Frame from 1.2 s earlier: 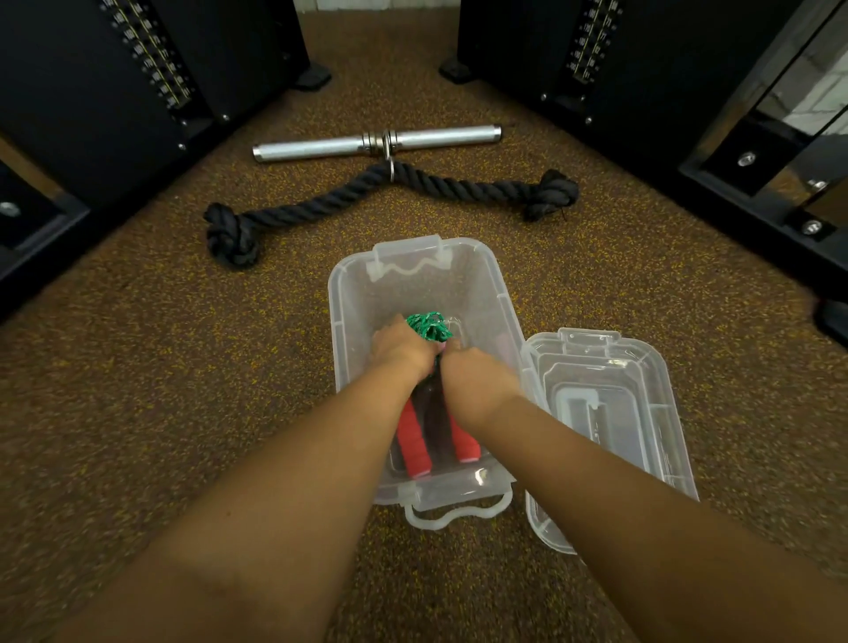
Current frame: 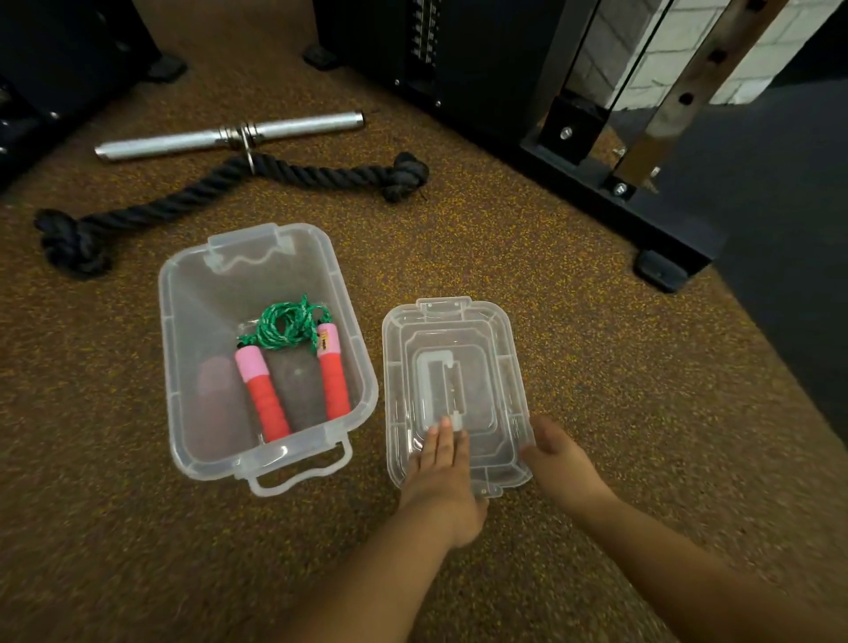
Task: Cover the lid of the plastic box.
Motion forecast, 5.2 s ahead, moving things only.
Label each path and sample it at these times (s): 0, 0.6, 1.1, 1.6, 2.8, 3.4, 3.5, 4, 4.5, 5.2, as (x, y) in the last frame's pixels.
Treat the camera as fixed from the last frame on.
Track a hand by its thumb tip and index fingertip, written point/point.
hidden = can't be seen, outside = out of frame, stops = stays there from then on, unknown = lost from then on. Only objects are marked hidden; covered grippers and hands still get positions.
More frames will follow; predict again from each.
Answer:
clear plastic lid with white handle: (454, 394) (470, 373) (465, 367) (289, 317) (267, 339) (263, 339) (265, 339) (267, 338) (260, 337) (308, 342)
left hand: (483, 490)/(462, 422) (550, 450)/(475, 383) (461, 428)/(444, 369) (211, 404)/(198, 388) (285, 465)/(244, 387) (264, 452)/(241, 370) (262, 453)/(243, 370) (265, 449)/(254, 372) (257, 432)/(251, 388) (251, 246)/(233, 211)
right hand: (523, 452)/(506, 438) (528, 401)/(503, 402) (534, 423)/(519, 422) (376, 355)/(382, 336) (338, 386)/(331, 410) (319, 485)/(304, 376) (321, 472)/(299, 393) (321, 459)/(300, 411) (287, 424)/(285, 403) (275, 202)/(304, 225)

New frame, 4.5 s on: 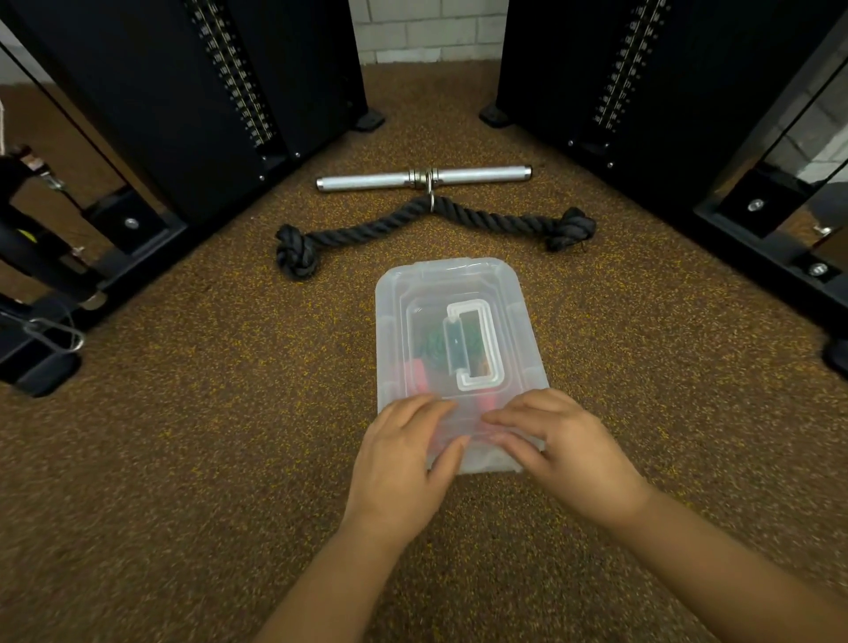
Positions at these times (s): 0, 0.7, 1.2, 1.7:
left hand: (466, 438)/(455, 399) (455, 278)/(441, 247) (485, 299)/(436, 240) (486, 289)/(435, 242)
right hand: (492, 438)/(483, 418) (476, 243)/(487, 264) (454, 260)/(457, 255) (457, 269)/(456, 253)

